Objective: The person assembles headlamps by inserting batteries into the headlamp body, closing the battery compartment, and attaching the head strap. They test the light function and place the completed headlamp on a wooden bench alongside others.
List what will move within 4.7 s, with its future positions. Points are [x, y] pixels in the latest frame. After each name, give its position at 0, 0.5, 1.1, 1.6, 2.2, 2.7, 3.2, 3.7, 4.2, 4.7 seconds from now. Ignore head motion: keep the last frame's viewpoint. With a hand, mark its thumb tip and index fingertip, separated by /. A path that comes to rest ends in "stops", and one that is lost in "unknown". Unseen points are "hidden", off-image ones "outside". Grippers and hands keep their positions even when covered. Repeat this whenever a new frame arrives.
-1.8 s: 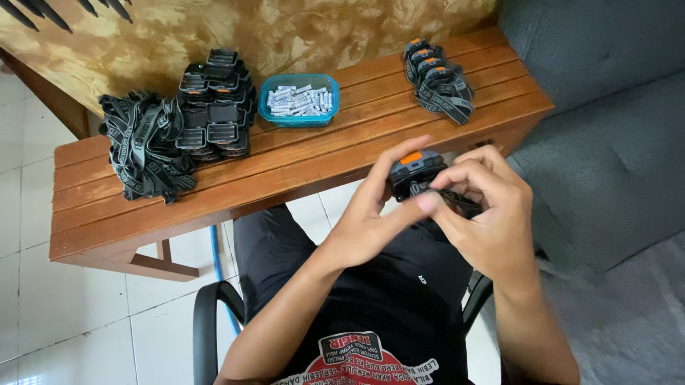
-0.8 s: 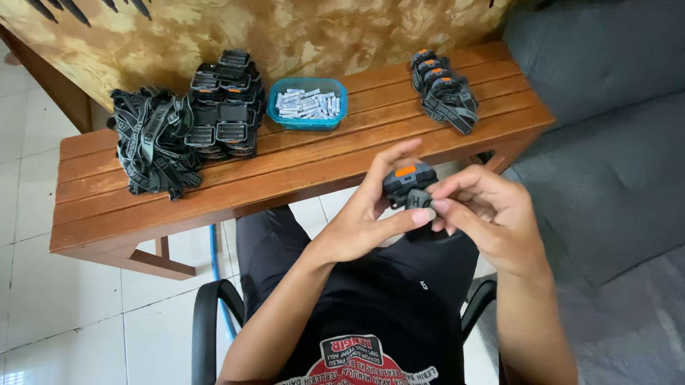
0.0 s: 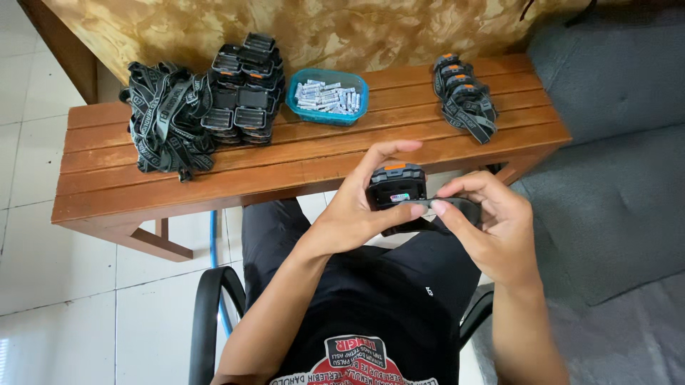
black headlamp with orange button: [396, 187] [389, 175] [371, 168] [369, 171] [378, 174] [387, 170] [401, 193] [425, 195] [427, 203] [420, 215]
gray and black head strap: [441, 211] [420, 212] [405, 205] [402, 201] [411, 203] [401, 207] [386, 214] [394, 218] [386, 217] [381, 206]
left hand: [419, 207]/[413, 138] [406, 193]/[406, 150] [374, 160]/[382, 145] [389, 191]/[384, 148] [369, 160]/[391, 155] [390, 181]/[396, 138] [394, 189]/[397, 148] [396, 199]/[396, 196] [390, 197]/[387, 201] [385, 167]/[382, 171]
right hand: [438, 203]/[442, 191] [419, 192]/[424, 174] [403, 184]/[402, 170] [404, 176]/[407, 170] [416, 173]/[421, 163] [401, 195]/[412, 140] [402, 216]/[393, 165] [425, 217]/[410, 169] [403, 217]/[408, 181] [400, 209]/[395, 190]

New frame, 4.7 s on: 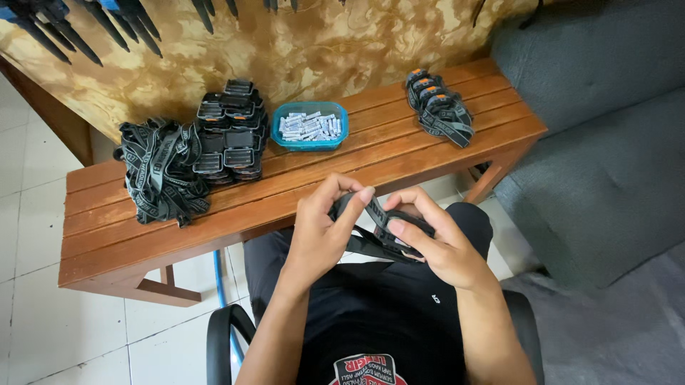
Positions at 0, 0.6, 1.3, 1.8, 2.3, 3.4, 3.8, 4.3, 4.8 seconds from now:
black headlamp with orange button: [409, 230] [432, 216] [452, 200] [422, 222] [435, 208] [441, 210] [480, 196] [408, 194] [384, 171]
gray and black head strap: [370, 227] [384, 231] [388, 221] [350, 215] [370, 213] [368, 215] [408, 225] [392, 196] [381, 210]
left hand: [368, 190]/[366, 194] [373, 234]/[374, 234] [351, 244]/[351, 205] [307, 195]/[300, 188] [337, 205]/[323, 194] [328, 225]/[332, 219] [371, 232]/[378, 246] [404, 190]/[393, 172] [392, 173]/[385, 179]
right hand: [389, 227]/[382, 209] [421, 220]/[411, 188] [423, 208]/[437, 184] [390, 238]/[397, 206] [409, 216]/[417, 187] [417, 220]/[428, 190] [450, 199]/[474, 168] [400, 206]/[400, 168] [398, 187]/[400, 160]

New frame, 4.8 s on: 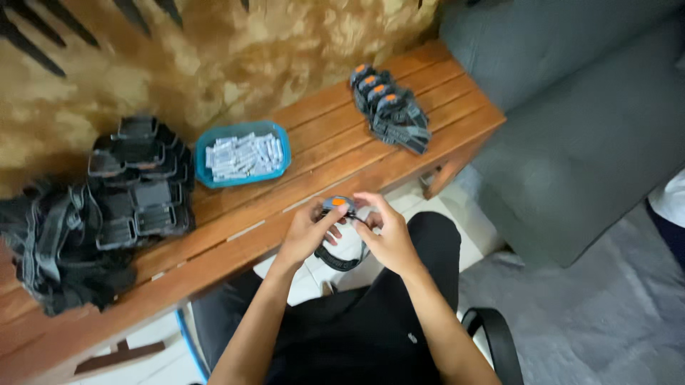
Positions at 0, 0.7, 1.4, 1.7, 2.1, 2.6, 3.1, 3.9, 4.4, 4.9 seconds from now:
black headlamp with orange button: [338, 205] [331, 172] [371, 131] [419, 115] [429, 109] [403, 113] [396, 113] stops
gray and black head strap: [340, 255] [356, 190] [383, 165] [418, 145] [421, 136] [403, 154] [397, 156] [406, 149] stops
left hand: [347, 207]/[342, 209] [340, 174]/[326, 161] [377, 125]/[365, 127] [431, 115]/[409, 120] [402, 147]/[396, 120] [399, 155]/[395, 137] [391, 144]/[373, 120] [401, 165]/[398, 139] [394, 167]/[383, 141] [330, 208]/[331, 193]
right hand: [356, 224]/[354, 193] [393, 136]/[395, 123] [397, 143]/[404, 112] [411, 138]/[431, 97] [434, 102]/[424, 109] [389, 123]/[413, 105] [396, 112]/[418, 89] [406, 137]/[422, 129] [418, 140]/[426, 134] [329, 162]/[330, 152]

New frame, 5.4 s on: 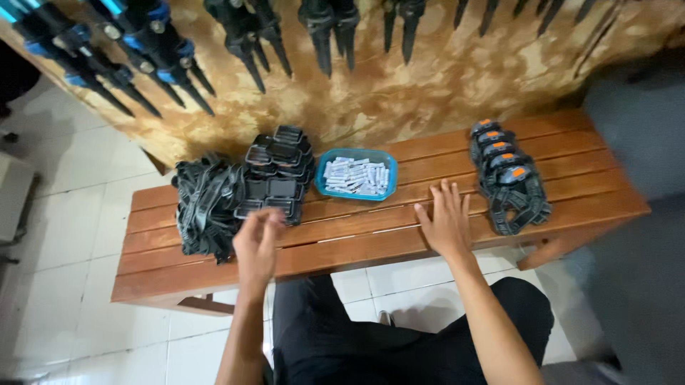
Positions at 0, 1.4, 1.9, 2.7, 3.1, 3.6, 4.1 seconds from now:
headlamp body with hinged battery cover: [252, 201] [232, 190] [367, 226] [381, 221] stops
white AAA battery: hidden hidden hidden hidden hidden [351, 176] [396, 237]
left hand: [273, 216]/[280, 212] [243, 196]/[223, 189] [369, 227]/[356, 208] [365, 214]/[361, 209] [368, 189]/[351, 191] [365, 176]/[368, 168] [391, 239]/[393, 237]
right hand: [417, 207]/[431, 189] [415, 208]/[429, 190] [416, 207]/[431, 187] [419, 204]/[431, 189] [419, 206]/[430, 190] [422, 206]/[431, 190] [401, 230]/[400, 222]

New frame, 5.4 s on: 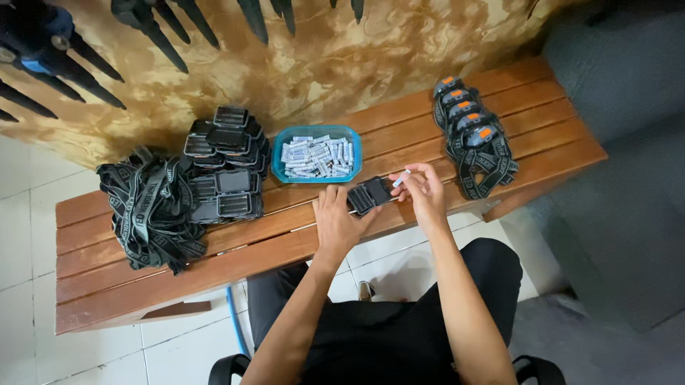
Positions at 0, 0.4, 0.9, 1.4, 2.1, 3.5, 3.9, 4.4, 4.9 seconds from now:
white AAA battery: [401, 179] [405, 176] [391, 189] [376, 197] [372, 197] [373, 200] [376, 200] stops
white AAA battery: hidden hidden hidden hidden hidden [404, 176] [405, 181] [371, 206] [371, 200]
left hand: [381, 215]/[353, 191] [384, 218]/[370, 183] [383, 216]/[370, 179] [380, 216]/[369, 180] [378, 216]/[367, 183] stops
right hand: [404, 175]/[407, 167] [409, 172]/[407, 162] [396, 179]/[388, 182] [379, 192]/[376, 185] [377, 200]/[368, 190] [405, 183]/[406, 175] [406, 184]/[404, 176] [377, 215]/[371, 209] [375, 211]/[366, 203]

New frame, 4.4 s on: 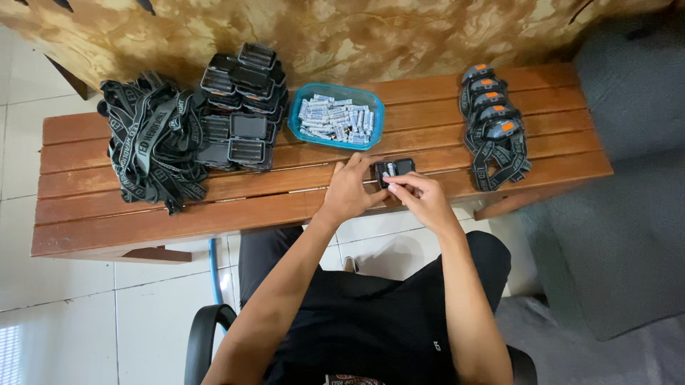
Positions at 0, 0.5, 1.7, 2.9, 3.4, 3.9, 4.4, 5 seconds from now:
headlamp body with hinged battery cover: [394, 172] [394, 173] [384, 172] [379, 161] [378, 160] [378, 158] [378, 160] [378, 164]
white AAA battery: hidden hidden [365, 128] [411, 167] [402, 175] [391, 169] [387, 175] [387, 178]
left hand: [389, 195]/[383, 160] [387, 194]/[384, 161] [395, 184]/[375, 159] [380, 171]/[371, 164] [375, 169]/[367, 167] [385, 171]/[380, 157] stops
right hand: [390, 188]/[385, 181] [388, 183]/[381, 174] [364, 131]/[363, 124] [418, 163]/[419, 152] [401, 175]/[407, 170] [385, 181]/[383, 177] [376, 187]/[400, 149] [377, 187]/[390, 162]

